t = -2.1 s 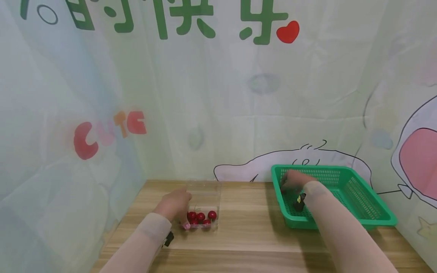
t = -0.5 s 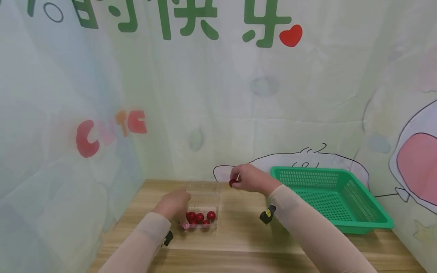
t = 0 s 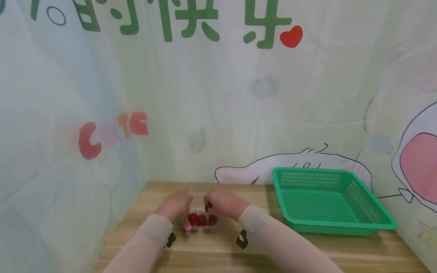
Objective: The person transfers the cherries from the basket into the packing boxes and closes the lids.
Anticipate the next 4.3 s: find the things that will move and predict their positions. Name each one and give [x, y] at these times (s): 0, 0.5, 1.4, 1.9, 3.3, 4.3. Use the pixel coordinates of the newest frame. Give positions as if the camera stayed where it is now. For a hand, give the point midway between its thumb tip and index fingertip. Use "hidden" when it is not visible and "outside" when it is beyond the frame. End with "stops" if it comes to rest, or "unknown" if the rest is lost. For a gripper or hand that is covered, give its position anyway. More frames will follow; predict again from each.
red cherry: [201, 219] [201, 219] [201, 219] [201, 219] [201, 219] [213, 216]

